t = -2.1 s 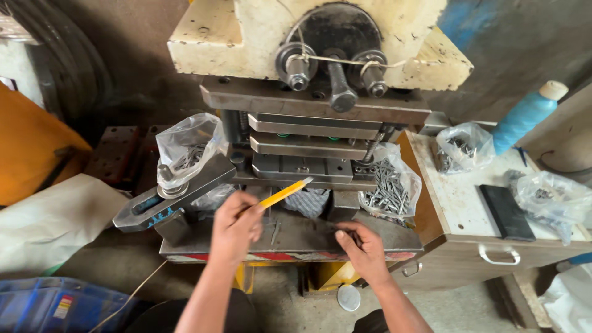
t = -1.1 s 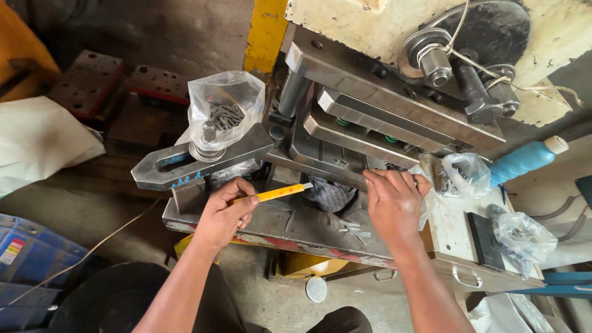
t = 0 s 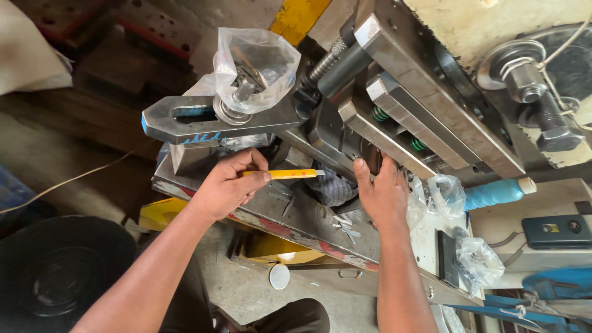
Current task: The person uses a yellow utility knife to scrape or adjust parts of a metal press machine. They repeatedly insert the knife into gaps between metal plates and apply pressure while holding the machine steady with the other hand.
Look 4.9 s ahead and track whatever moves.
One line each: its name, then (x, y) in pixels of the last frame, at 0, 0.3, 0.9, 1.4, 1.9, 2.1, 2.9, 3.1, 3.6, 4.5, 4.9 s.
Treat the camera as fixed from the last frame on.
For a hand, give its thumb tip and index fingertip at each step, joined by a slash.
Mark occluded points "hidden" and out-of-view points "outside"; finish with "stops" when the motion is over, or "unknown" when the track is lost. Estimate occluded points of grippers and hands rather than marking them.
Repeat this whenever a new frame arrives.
right hand: (358, 163)/(383, 146) (352, 166)/(388, 148) (353, 173)/(381, 148) (352, 239)/(355, 231) (353, 239)/(357, 235) (362, 231)/(365, 227) (353, 149)/(376, 131) (353, 147)/(374, 128) (352, 143)/(371, 131) (356, 145)/(378, 132) (357, 151)/(379, 136)

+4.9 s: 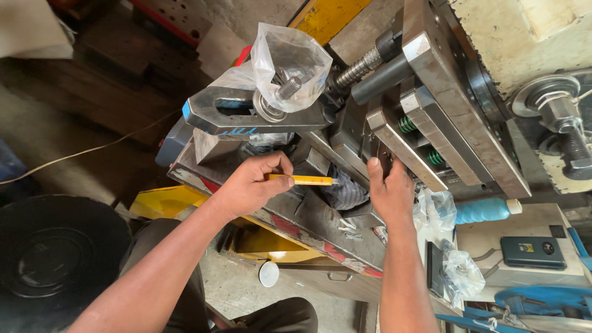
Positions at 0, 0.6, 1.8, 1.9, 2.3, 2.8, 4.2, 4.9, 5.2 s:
yellow utility knife: (303, 180) (305, 181) (303, 181) (302, 180) (307, 173) (368, 154) (290, 171) (294, 172) (296, 172)
left hand: (291, 183)/(286, 182) (291, 185)/(287, 185) (286, 183)/(281, 183) (284, 182)/(279, 183) (283, 174)/(279, 173) (361, 153)/(360, 152) (268, 175)/(264, 176) (273, 176)/(268, 178) (276, 176)/(271, 178)
right hand: (372, 160)/(393, 148) (355, 167)/(396, 149) (354, 172)/(389, 151) (352, 171)/(385, 151) (356, 175)/(392, 151) (354, 175)/(387, 153) (356, 176)/(382, 152) (355, 179)/(386, 150) (363, 180)/(384, 150)

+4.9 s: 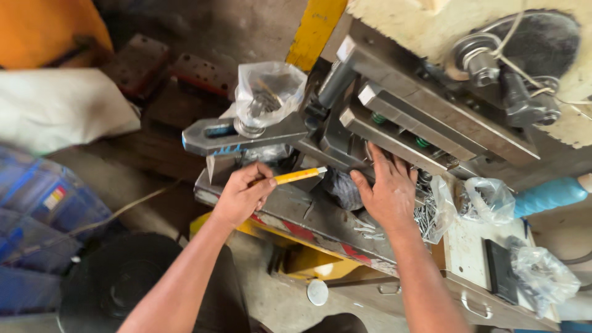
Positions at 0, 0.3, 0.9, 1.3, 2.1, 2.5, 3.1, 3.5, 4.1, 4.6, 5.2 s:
left hand: (275, 182)/(271, 185) (277, 182)/(273, 184) (275, 183)/(272, 185) (263, 185)/(259, 183) (262, 185)/(259, 182) (266, 186)/(263, 185) (275, 187)/(273, 188) (279, 188)/(277, 188) stops
right hand: (352, 174)/(374, 141) (361, 173)/(373, 142) (353, 206)/(352, 200) (307, 228)/(312, 213) (375, 240)/(378, 237) (388, 236)/(388, 229) (358, 167)/(385, 143) (363, 153)/(386, 135) (368, 156)/(390, 138) (364, 163)/(394, 141) (359, 163)/(398, 147)

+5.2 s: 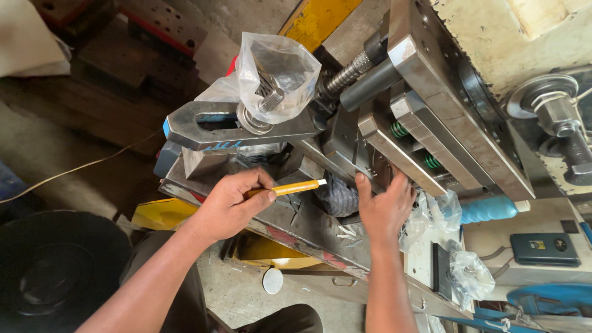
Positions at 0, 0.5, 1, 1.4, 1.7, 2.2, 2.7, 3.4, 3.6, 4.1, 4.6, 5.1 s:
yellow utility knife: (291, 188) (291, 189) (291, 189) (291, 190) (290, 190) (292, 190) (292, 190) (291, 190) (292, 190) (289, 191) (286, 191) (277, 189)
left hand: (274, 197)/(270, 198) (274, 198)/(270, 198) (273, 198)/(270, 197) (272, 198)/(268, 200) (272, 198)/(269, 199) (274, 198)/(271, 198) (274, 198)/(271, 198) (274, 199)/(271, 198) (274, 198)/(270, 199) (271, 199)/(269, 198) (265, 196)/(261, 197) (251, 193)/(248, 189)
right hand: (357, 174)/(397, 163) (359, 175)/(392, 163) (355, 174)/(395, 159) (346, 177)/(393, 153) (349, 179)/(396, 161) (363, 176)/(399, 158) (370, 179)/(397, 157) (365, 181)/(395, 157) (365, 183)/(394, 157) (369, 200)/(401, 176) (352, 261)/(355, 253) (350, 247)/(344, 249)

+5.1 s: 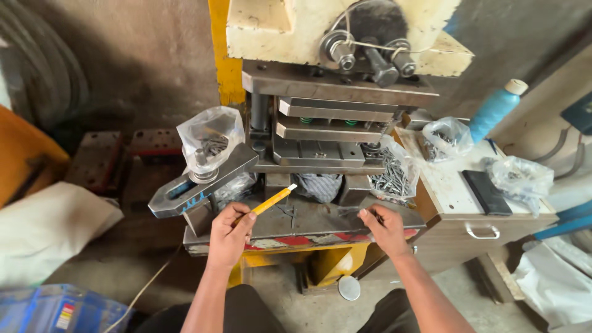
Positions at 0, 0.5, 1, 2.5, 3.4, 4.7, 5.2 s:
yellow utility knife: (271, 202) (270, 204) (268, 205) (273, 169) (273, 148) (279, 159) (287, 151)
left hand: (254, 215)/(251, 213) (255, 213)/(252, 213) (251, 214)/(247, 214) (251, 184)/(248, 184) (263, 153)/(259, 151) (263, 174)/(259, 175) (275, 156)/(273, 156)
right hand: (363, 212)/(362, 218) (361, 214)/(363, 221) (357, 215)/(360, 221) (352, 219)/(356, 221) (353, 223)/(355, 222) stops

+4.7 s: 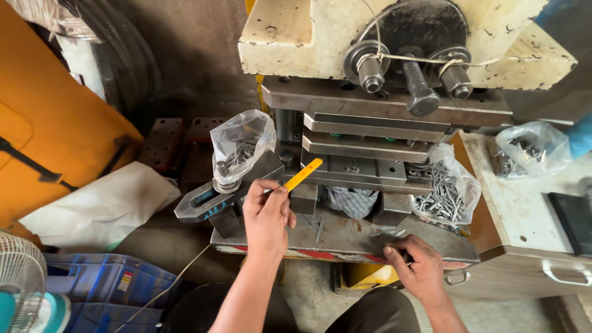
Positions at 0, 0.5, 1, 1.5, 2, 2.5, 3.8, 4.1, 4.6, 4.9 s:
yellow utility knife: (302, 175) (313, 165) (319, 166) (313, 164) (317, 165) (309, 165) (305, 209) (300, 212) stops
left hand: (284, 190)/(279, 191) (299, 170)/(297, 170) (310, 176)/(307, 176) (298, 169)/(294, 170) (311, 170)/(308, 171) (298, 172)/(294, 175) (290, 216)/(285, 218) (290, 218)/(286, 218) (286, 222)/(281, 223) (285, 222)/(280, 223)
right hand: (387, 249)/(391, 247) (386, 251)/(390, 247) (385, 250)/(390, 247) (385, 250)/(389, 247) (386, 249)/(390, 245) (388, 248)/(392, 245) (250, 144)/(248, 132) (289, 193)/(289, 176) (332, 181)/(344, 139) (333, 175)/(344, 141)

